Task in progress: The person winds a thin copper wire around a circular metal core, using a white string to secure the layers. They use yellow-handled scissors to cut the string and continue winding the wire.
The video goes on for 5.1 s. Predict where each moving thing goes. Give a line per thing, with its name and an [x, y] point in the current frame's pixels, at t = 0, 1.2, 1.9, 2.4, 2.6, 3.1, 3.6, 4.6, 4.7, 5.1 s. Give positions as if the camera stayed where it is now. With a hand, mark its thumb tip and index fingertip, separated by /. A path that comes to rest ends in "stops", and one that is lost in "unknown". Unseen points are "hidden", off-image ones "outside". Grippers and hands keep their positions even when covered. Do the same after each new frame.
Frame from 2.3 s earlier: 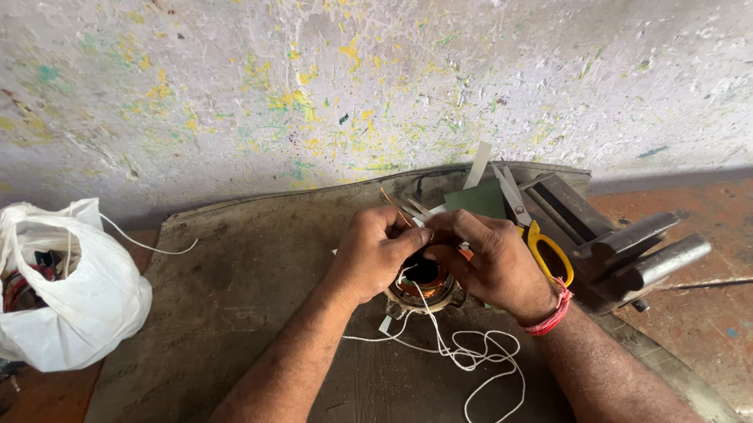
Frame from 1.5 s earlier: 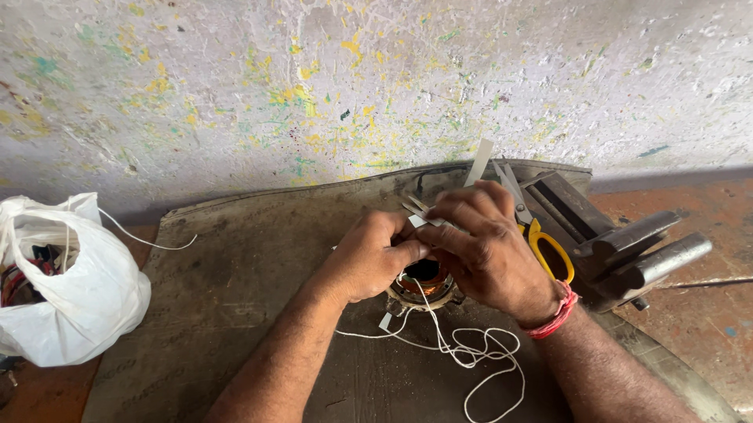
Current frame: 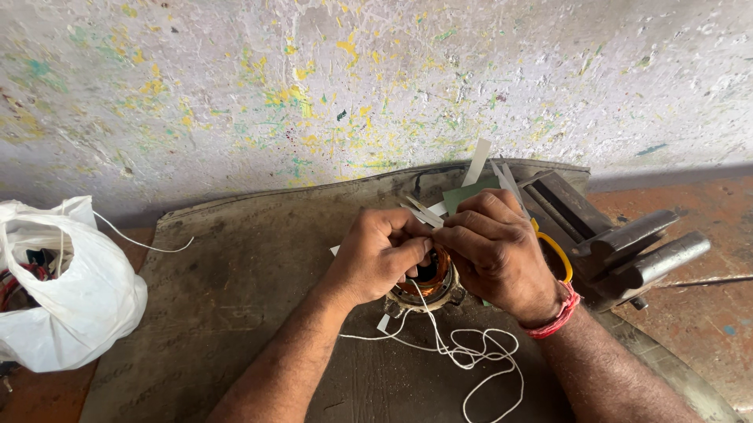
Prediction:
thin copper wire: [432, 236] [435, 233] [445, 231] [448, 233] [448, 233] [453, 236] [452, 236] [441, 224] stops
left hand: [430, 243]/[431, 244] [429, 240]/[428, 231] [430, 243]/[434, 233] [441, 242]/[440, 233] [439, 241]/[439, 233] [445, 243]/[445, 234] [445, 243]/[442, 237] [428, 225]/[431, 225] [434, 229]/[434, 234] [428, 231]/[431, 236]
right hand: [440, 248]/[436, 234] [442, 243]/[442, 228] [449, 236]/[448, 232] [457, 238]/[451, 242] [456, 238]/[452, 244] [461, 233]/[466, 245] [460, 236]/[463, 247] [453, 229]/[453, 223] [448, 233]/[451, 225] [449, 236]/[446, 224]

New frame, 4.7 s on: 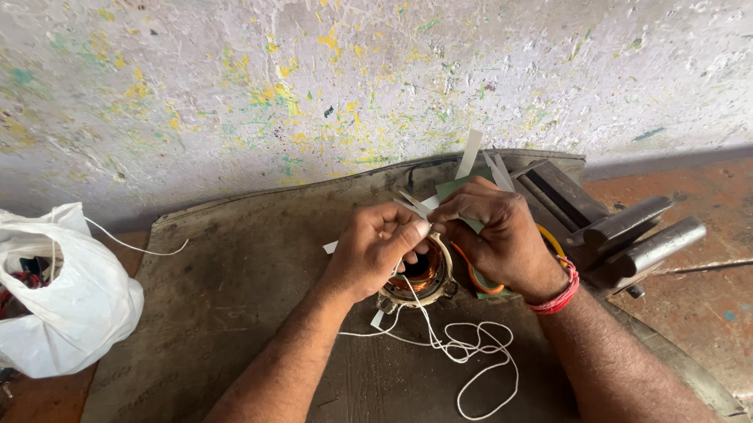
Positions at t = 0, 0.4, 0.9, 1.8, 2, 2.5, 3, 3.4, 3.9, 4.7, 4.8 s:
thin copper wire: [429, 222] [426, 224] [425, 225] [427, 215] [429, 213] [418, 203] [424, 207] [450, 212] [413, 194] [418, 217] [420, 218]
left hand: [423, 227]/[424, 232] [418, 229]/[421, 233] [409, 229]/[413, 230] [401, 222]/[403, 220] [400, 223]/[401, 224] [391, 213]/[390, 216] [393, 216]/[393, 218] [415, 244]/[417, 249] [379, 204]/[378, 203] [408, 216]/[408, 221] [413, 221]/[415, 226]
right hand: [436, 230]/[439, 222] [438, 233]/[433, 222] [434, 231]/[432, 223] [452, 218]/[441, 210] [459, 210]/[453, 199] [461, 199]/[466, 190] [448, 213]/[455, 207] [470, 194]/[472, 194] [416, 267]/[405, 254] [427, 232]/[426, 211] [432, 230]/[429, 212]

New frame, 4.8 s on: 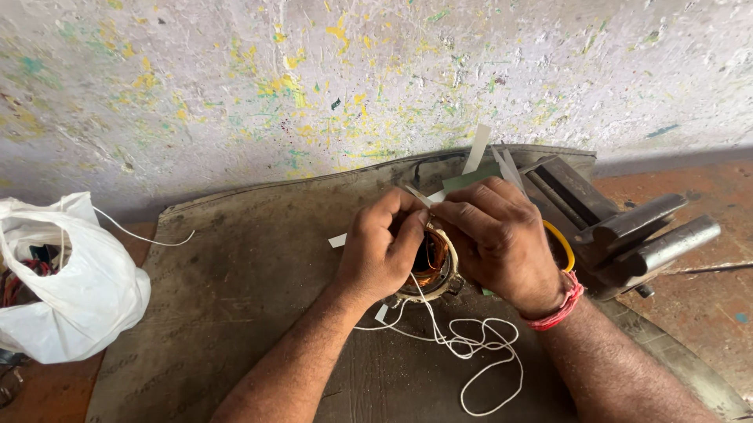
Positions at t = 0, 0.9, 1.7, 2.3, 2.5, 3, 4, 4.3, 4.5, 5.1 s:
thin copper wire: [428, 213] [446, 220] [420, 235] [438, 225] [438, 225] [434, 222] [433, 222] [436, 226] [447, 230] [427, 222]
left hand: [420, 216]/[422, 220] [447, 245]/[444, 237] [419, 216]/[410, 217] [432, 229]/[430, 221] [429, 231]/[427, 223] [422, 228]/[420, 225] [422, 226]/[418, 227] [424, 231]/[422, 231] [434, 234]/[432, 237] [415, 228]/[416, 227]
right hand: [440, 225]/[438, 206] [452, 223]/[452, 220] [434, 248]/[433, 234] [448, 227]/[453, 224] [444, 230]/[451, 227] [441, 226]/[445, 224] [447, 235]/[438, 214] [445, 232]/[450, 224] [448, 226]/[455, 238] [430, 231]/[431, 212]

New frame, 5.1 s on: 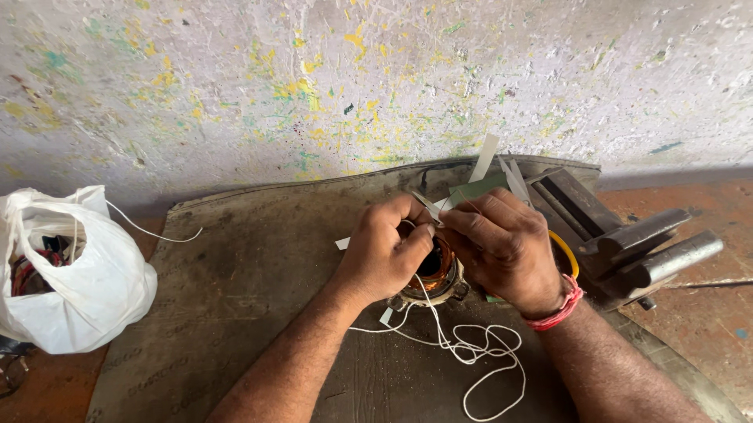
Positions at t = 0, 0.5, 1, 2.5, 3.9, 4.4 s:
right hand: [442, 235]/[444, 217] [463, 237]/[463, 239] [453, 237]/[446, 209] [439, 238]/[434, 219] [444, 242]/[444, 236] [486, 211]/[492, 172]

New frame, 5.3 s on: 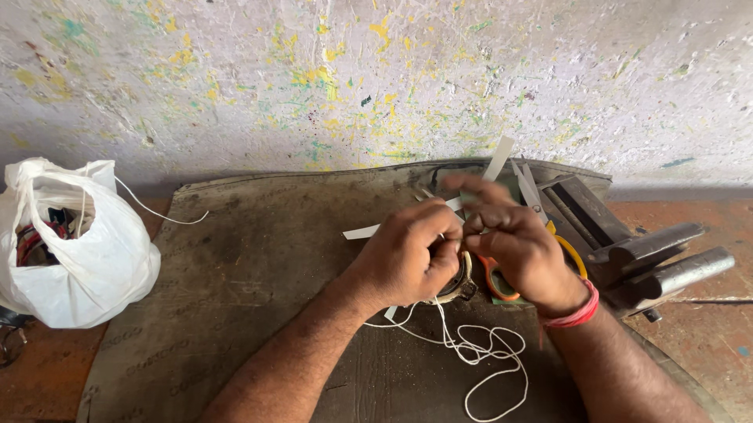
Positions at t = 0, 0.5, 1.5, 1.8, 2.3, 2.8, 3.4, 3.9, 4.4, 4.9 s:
thin copper wire: [464, 240] [446, 231] [444, 227] [441, 223] [455, 233] [443, 223] [454, 224] [465, 211] [456, 214] [471, 216]
left hand: [447, 247]/[444, 246] [436, 229]/[436, 230] [428, 231]/[430, 228] [430, 230]/[432, 232] [437, 236]/[437, 235] [428, 230]/[430, 228] [447, 228]/[443, 237] [440, 223]/[431, 231] [445, 220]/[440, 230] [449, 230]/[437, 245]
right hand: [468, 245]/[461, 237] [445, 246]/[452, 217] [450, 242]/[451, 208] [454, 233]/[447, 211] [475, 225]/[476, 244] [448, 248]/[450, 215] [457, 235]/[451, 221] [505, 200]/[500, 207] [468, 210]/[453, 212] [495, 199]/[498, 207]

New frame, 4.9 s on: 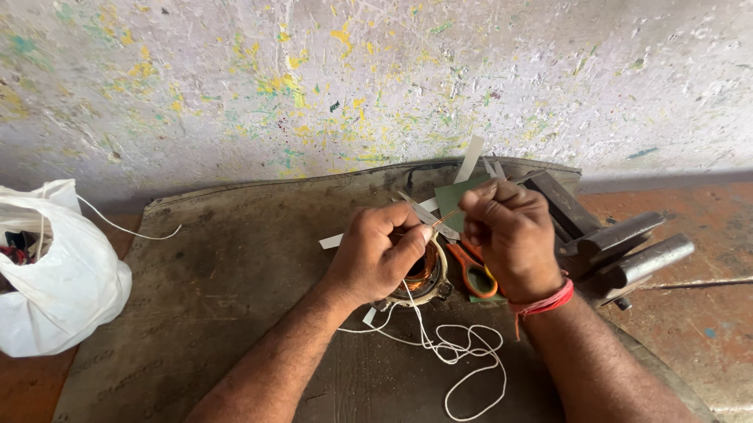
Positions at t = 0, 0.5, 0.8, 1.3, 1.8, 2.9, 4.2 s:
thin copper wire: [447, 217] [433, 211] [428, 214] [435, 213] [429, 213] [422, 214] [429, 206]
left hand: [426, 232]/[415, 248] [407, 214]/[402, 193] [414, 221]/[412, 215] [413, 225]/[416, 225] [404, 219]/[402, 223] stops
right hand: [470, 199]/[474, 208] [461, 199]/[458, 204] [446, 212]/[442, 213] [451, 209]/[453, 209] [465, 214]/[454, 226] [434, 217]/[435, 198] [445, 213]/[440, 219]

